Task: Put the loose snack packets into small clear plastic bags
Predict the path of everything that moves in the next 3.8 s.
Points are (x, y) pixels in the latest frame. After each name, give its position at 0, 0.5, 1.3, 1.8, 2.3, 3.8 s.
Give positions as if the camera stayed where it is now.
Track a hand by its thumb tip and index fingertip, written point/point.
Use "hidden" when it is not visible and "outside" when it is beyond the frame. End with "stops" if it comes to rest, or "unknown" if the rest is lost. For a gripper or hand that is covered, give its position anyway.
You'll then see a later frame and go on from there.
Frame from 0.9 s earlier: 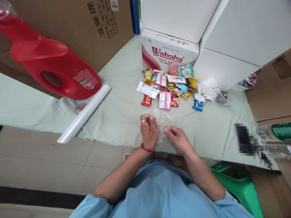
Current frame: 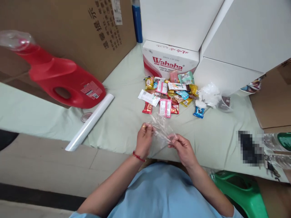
clear plastic film sheet: (160, 132) (171, 134) (173, 133) (173, 146) (173, 146) (172, 136)
left hand: (153, 124)/(153, 130) (150, 121)/(147, 127) (155, 134)/(159, 136) (155, 140)/(158, 136) (156, 136)/(156, 129) (151, 115)/(150, 116)
right hand: (172, 140)/(173, 145) (198, 133)/(200, 136) (192, 137)/(192, 135) (190, 139)/(190, 136) (189, 144)/(185, 139) (190, 119)/(188, 122)

